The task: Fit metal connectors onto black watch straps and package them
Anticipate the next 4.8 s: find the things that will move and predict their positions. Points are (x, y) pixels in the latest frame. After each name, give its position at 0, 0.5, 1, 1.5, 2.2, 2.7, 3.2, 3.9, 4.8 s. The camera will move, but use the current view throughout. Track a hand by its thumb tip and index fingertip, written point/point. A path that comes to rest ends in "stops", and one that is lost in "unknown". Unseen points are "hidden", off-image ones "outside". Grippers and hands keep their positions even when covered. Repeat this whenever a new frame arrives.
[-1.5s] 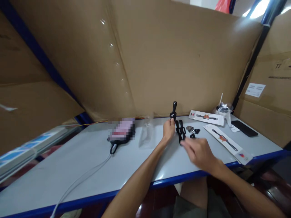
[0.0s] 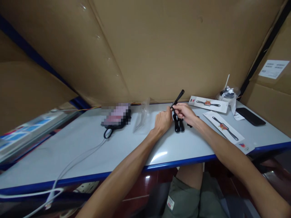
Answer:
left hand: (171, 111)/(170, 112) (171, 109)/(174, 115) (170, 109)/(173, 115) (170, 109)/(173, 116) (170, 110)/(173, 116) (170, 110)/(173, 116) (172, 112)/(173, 116) (168, 108)/(170, 113) (176, 108)/(175, 115)
right hand: (172, 107)/(175, 108) (177, 108)/(171, 109) (178, 108)/(171, 105) (179, 108)/(172, 106) (179, 109)/(171, 109) (179, 109)/(171, 109) (175, 108)/(174, 108) (186, 106)/(183, 106) (179, 107)/(179, 108)

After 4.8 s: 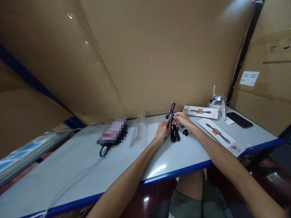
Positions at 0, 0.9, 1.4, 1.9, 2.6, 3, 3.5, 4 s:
black watch strap: (170, 118) (167, 116) (171, 117) (179, 120) (164, 124) (167, 128) stops
small black watch piece: hidden (164, 116) (169, 116) (184, 104) (188, 119) hidden hidden hidden
left hand: (170, 118)/(170, 125) (166, 119)/(167, 123) (170, 119)/(170, 125) (179, 123)/(172, 129) (163, 127)/(162, 131) (167, 128)/(164, 132) (167, 122)/(166, 129) (167, 120)/(167, 126)
right hand: (173, 117)/(174, 118) (184, 121)/(183, 123) (171, 114)/(172, 117) (184, 104)/(186, 105) (187, 118)/(186, 117) (183, 120)/(183, 122) (192, 114)/(192, 107) (196, 114)/(196, 110)

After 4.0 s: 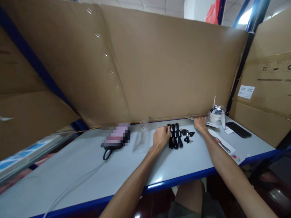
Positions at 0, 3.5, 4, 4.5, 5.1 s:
white watch package sleeve: (203, 122) hidden (218, 145) (206, 134) (198, 131)
stack of white watch package sleeves: (222, 145) (222, 145) (222, 145) (211, 139) (207, 139)
left hand: (169, 127)/(169, 133) (153, 123)/(161, 122) (153, 123)/(161, 122) (154, 123)/(162, 123) (156, 121)/(164, 122)

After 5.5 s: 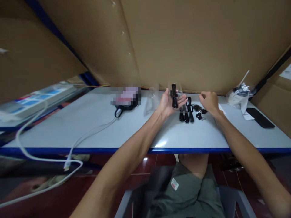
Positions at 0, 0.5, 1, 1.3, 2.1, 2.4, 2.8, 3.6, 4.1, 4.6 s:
black watch strap: (174, 96) (174, 95) (175, 95) (175, 96) (178, 97) (184, 101) (197, 97) (200, 98) (198, 95) (197, 96)
clear plastic tray: (176, 94) (175, 93) (176, 93) (177, 93) (180, 94) (184, 93) (187, 86) (153, 101) (155, 104) (155, 104)
left hand: (168, 88)/(178, 90) (168, 88)/(180, 89) (168, 88)/(180, 89) (168, 88)/(180, 89) (173, 89)/(184, 92) (187, 91)/(190, 93) (187, 90)/(188, 89) (148, 97)/(148, 96) (172, 83)/(171, 86) (202, 98)/(196, 104)
right hand: (199, 94)/(199, 97) (200, 95)/(200, 99) (201, 96)/(201, 99) (203, 96)/(202, 99) (191, 96)/(188, 98) (184, 93)/(182, 103) (196, 85)/(193, 95) (199, 89)/(197, 96) (200, 88)/(195, 93) (198, 87)/(192, 93)

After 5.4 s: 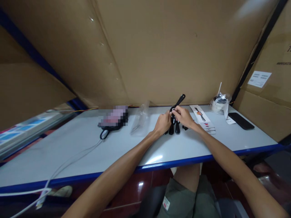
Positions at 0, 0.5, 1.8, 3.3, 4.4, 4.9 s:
right hand: (172, 111)/(175, 115) (175, 113)/(175, 114) (177, 112)/(173, 110) (177, 112)/(172, 109) (177, 113)/(171, 109) (176, 114)/(169, 111)

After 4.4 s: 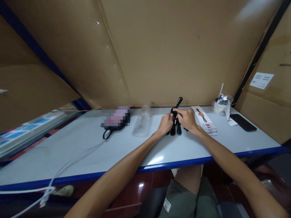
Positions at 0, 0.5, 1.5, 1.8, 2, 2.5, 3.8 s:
right hand: (178, 113)/(172, 110) (178, 114)/(171, 111) (178, 113)/(172, 109) (178, 113)/(173, 111) (179, 113)/(173, 109) (178, 114)/(171, 110) (185, 111)/(184, 112)

